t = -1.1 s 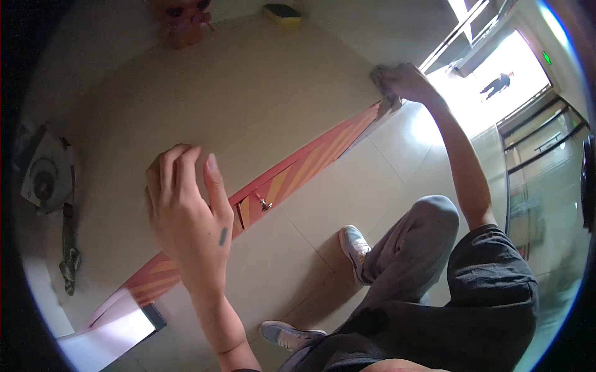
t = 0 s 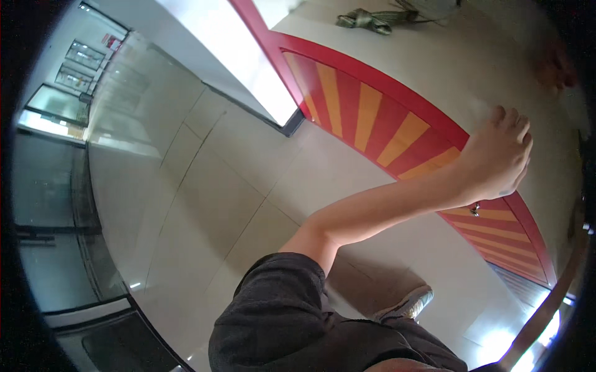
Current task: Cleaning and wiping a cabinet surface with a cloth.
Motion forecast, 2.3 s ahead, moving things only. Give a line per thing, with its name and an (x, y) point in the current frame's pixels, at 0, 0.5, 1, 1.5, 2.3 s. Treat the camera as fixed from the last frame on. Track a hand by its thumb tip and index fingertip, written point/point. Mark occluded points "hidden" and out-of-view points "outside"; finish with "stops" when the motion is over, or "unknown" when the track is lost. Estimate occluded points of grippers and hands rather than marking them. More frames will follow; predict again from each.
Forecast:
grey cleaning cloth: hidden hidden (562, 293) (562, 252) (554, 225)
left hand: (530, 163)/(523, 147) (539, 171)/(533, 157) (541, 172)/(536, 157) (536, 176)/(534, 158) (533, 168)/(532, 146)

